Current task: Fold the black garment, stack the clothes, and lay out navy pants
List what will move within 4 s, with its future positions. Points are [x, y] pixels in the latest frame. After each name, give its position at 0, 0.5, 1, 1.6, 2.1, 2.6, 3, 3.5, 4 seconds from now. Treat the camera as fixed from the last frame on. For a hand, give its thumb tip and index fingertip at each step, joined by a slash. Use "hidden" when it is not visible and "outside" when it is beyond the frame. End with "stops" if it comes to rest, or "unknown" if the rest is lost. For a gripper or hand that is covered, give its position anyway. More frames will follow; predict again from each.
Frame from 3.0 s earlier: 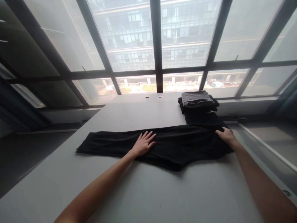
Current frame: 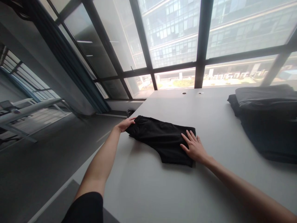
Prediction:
black pants: [162, 139] [163, 139] [176, 143] [186, 146] [186, 147] [187, 147] [185, 146] [185, 141] [169, 141]
right hand: [181, 144]/[182, 134] [179, 147]/[179, 136] [201, 151]/[195, 140] [200, 139]/[201, 131] [201, 143]/[205, 132] [220, 142]/[222, 134] [221, 139]/[222, 145] unknown

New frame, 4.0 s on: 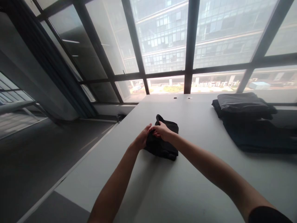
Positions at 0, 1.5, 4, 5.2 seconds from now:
black pants: [163, 141] [161, 145] [255, 127] [259, 132]
left hand: [151, 124]/[160, 129] [162, 134]/[162, 128] [162, 131]/[155, 121] [168, 138]/[168, 132]
right hand: [151, 129]/[154, 123] [176, 126]/[180, 124] [275, 116]/[276, 122] [204, 145]/[204, 135]

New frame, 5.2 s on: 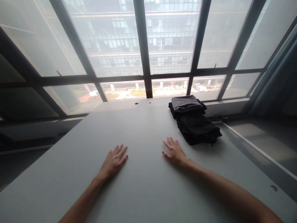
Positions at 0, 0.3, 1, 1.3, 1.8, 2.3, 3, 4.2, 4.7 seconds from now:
black pants: [197, 128] [197, 128] [197, 128] [197, 128] [197, 128] [197, 128] [197, 128] [176, 133] [151, 138]

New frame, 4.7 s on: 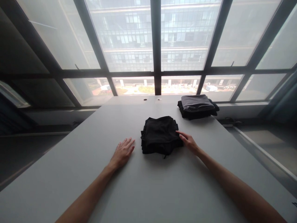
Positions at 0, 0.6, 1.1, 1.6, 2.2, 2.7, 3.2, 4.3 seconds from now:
black pants: [161, 134] [161, 134] [161, 134] [144, 133] [102, 137] [85, 140] stops
left hand: [133, 146]/[134, 140] [182, 130]/[178, 124] [182, 137]/[180, 131] [164, 137]/[165, 130] [124, 138]/[127, 131] [111, 138]/[113, 132] [132, 142]/[135, 137] [135, 144]/[138, 139]
right hand: [180, 134]/[176, 132] [189, 129]/[185, 132] [188, 130]/[185, 133] [188, 130]/[186, 133] [187, 131]/[185, 134] [186, 131]/[183, 134] [182, 127]/[184, 119] [183, 114]/[181, 112]

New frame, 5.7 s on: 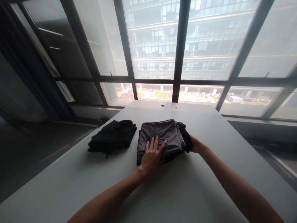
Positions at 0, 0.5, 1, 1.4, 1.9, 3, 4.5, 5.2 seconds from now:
stack of gray and black clothes: [161, 141] [109, 119] [94, 150] [95, 144] [109, 137] [121, 139] stops
navy pants: [186, 139] [132, 132] [108, 130] [112, 127] [115, 120] [120, 120] stops
left hand: [163, 158]/[166, 140] [120, 135]/[111, 128] unknown
right hand: [180, 132]/[178, 137] [141, 111]/[134, 114] [122, 131]/[123, 125] [141, 132]/[141, 128] [176, 141]/[174, 138] [193, 149]/[194, 142] stops

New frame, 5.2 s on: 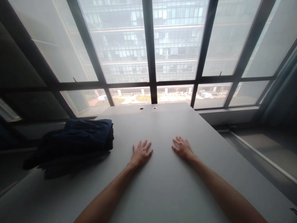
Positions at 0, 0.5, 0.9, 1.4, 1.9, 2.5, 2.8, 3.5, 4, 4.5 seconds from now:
navy pants: [84, 134] [84, 134] [84, 134] [84, 134] [84, 134] [83, 135] [85, 132] [160, 147] [161, 155] [161, 155]
left hand: [152, 150]/[150, 142] [152, 150]/[151, 143] [152, 150]/[151, 143] [151, 149]/[150, 143] [93, 131]/[90, 126] [81, 135]/[44, 140] [81, 132]/[59, 130] [145, 135]/[145, 132] [149, 138]/[151, 138] [152, 143]/[151, 140]

